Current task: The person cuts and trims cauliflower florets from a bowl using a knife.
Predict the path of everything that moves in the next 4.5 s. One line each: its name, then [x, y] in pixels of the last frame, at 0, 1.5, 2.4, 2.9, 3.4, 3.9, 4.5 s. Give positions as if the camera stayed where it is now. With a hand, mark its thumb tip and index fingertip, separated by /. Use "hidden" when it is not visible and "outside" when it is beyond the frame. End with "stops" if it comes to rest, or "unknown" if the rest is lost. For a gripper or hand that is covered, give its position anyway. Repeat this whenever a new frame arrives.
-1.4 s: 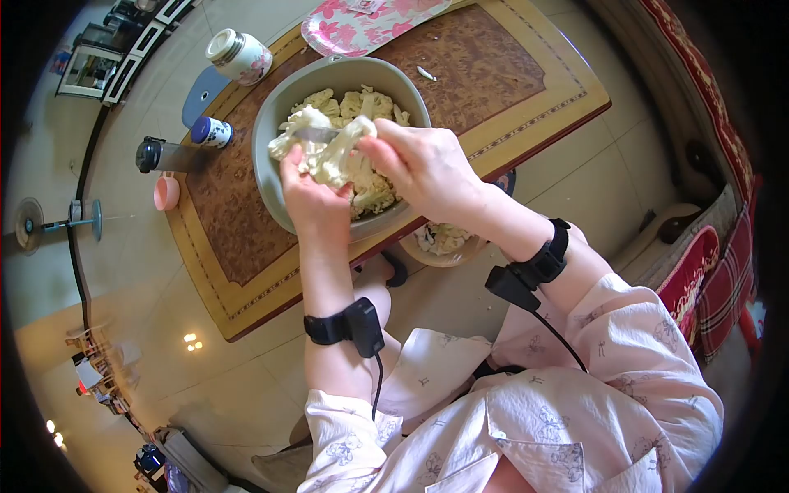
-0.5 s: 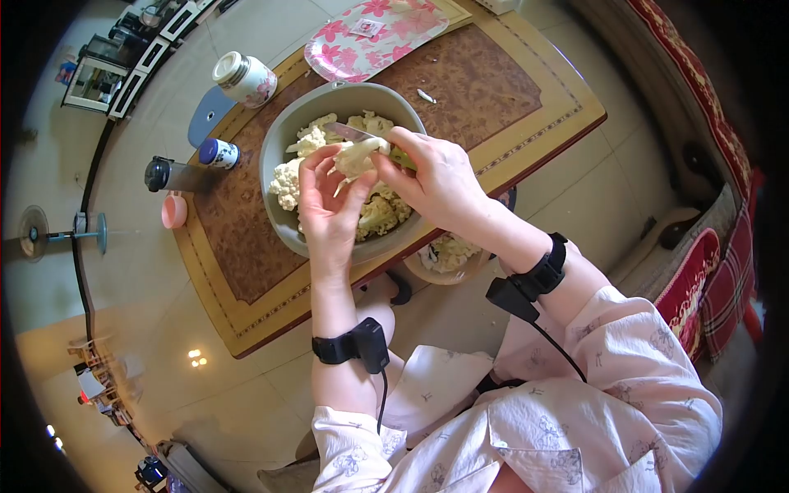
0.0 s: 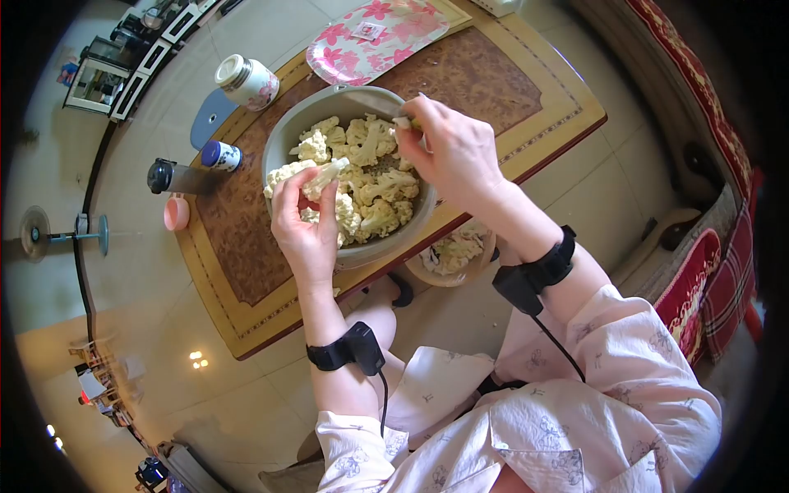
knife with green handle: [394, 118] [397, 138] [396, 155] [392, 170] [390, 176] [428, 194] [481, 194]
large cauliflower floret: hidden [351, 172] [340, 186] [339, 197] [343, 199] [386, 206] [451, 205]
left hand: [336, 181]/[314, 163] [376, 185]/[323, 149] [346, 202]/[328, 165] [352, 212]/[332, 169] [356, 209]/[346, 169] [397, 220]/[383, 173] [466, 219]/[454, 189]
right hand: [403, 130]/[413, 115] [395, 123]/[382, 142] [374, 188]/[411, 180] [373, 193]/[414, 193] [374, 201]/[423, 196] [416, 215]/[451, 214] [475, 209]/[476, 195]

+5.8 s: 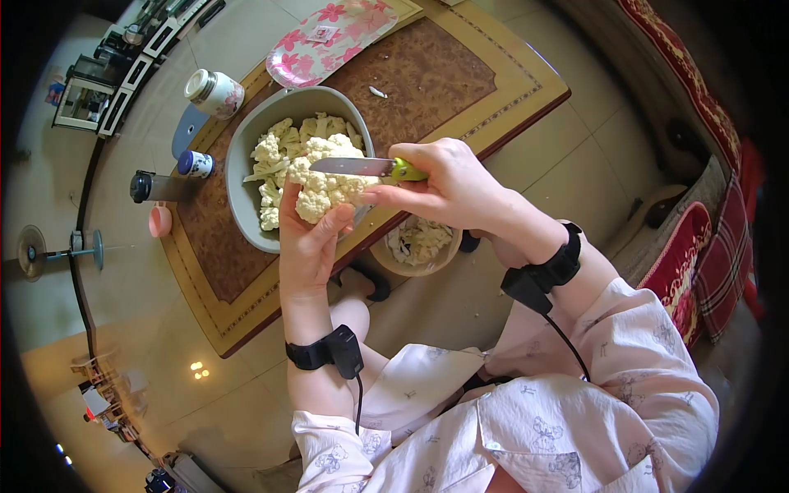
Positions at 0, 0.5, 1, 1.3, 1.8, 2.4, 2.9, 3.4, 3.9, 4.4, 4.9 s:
knife with green handle: [387, 168] [375, 169] [378, 169] [382, 164] [418, 207] [406, 165] [392, 158] [384, 168] [386, 176] [399, 230] [389, 208]
large cauliflower floret: [330, 182] [322, 182] [330, 182] [335, 177] [321, 173] [342, 199] [345, 202] [344, 207] [348, 205] [288, 176] [277, 166]
left hand: [344, 204]/[314, 158] [356, 194]/[306, 160] [366, 194]/[319, 160] [372, 189]/[322, 155] [336, 187]/[298, 155] [327, 199]/[331, 157] [328, 198]/[338, 162] [331, 198]/[340, 174] [333, 197]/[345, 167] [240, 182]/[280, 152] [232, 189]/[265, 158]
right hand: [373, 192]/[411, 183] [358, 192]/[388, 181] [361, 187]/[405, 198] [364, 177]/[402, 185] [411, 222]/[432, 200] [392, 195]/[436, 187] [371, 182]/[417, 174] [363, 186]/[409, 188] [366, 195]/[400, 193] [398, 231]/[414, 205] [385, 233]/[404, 205]

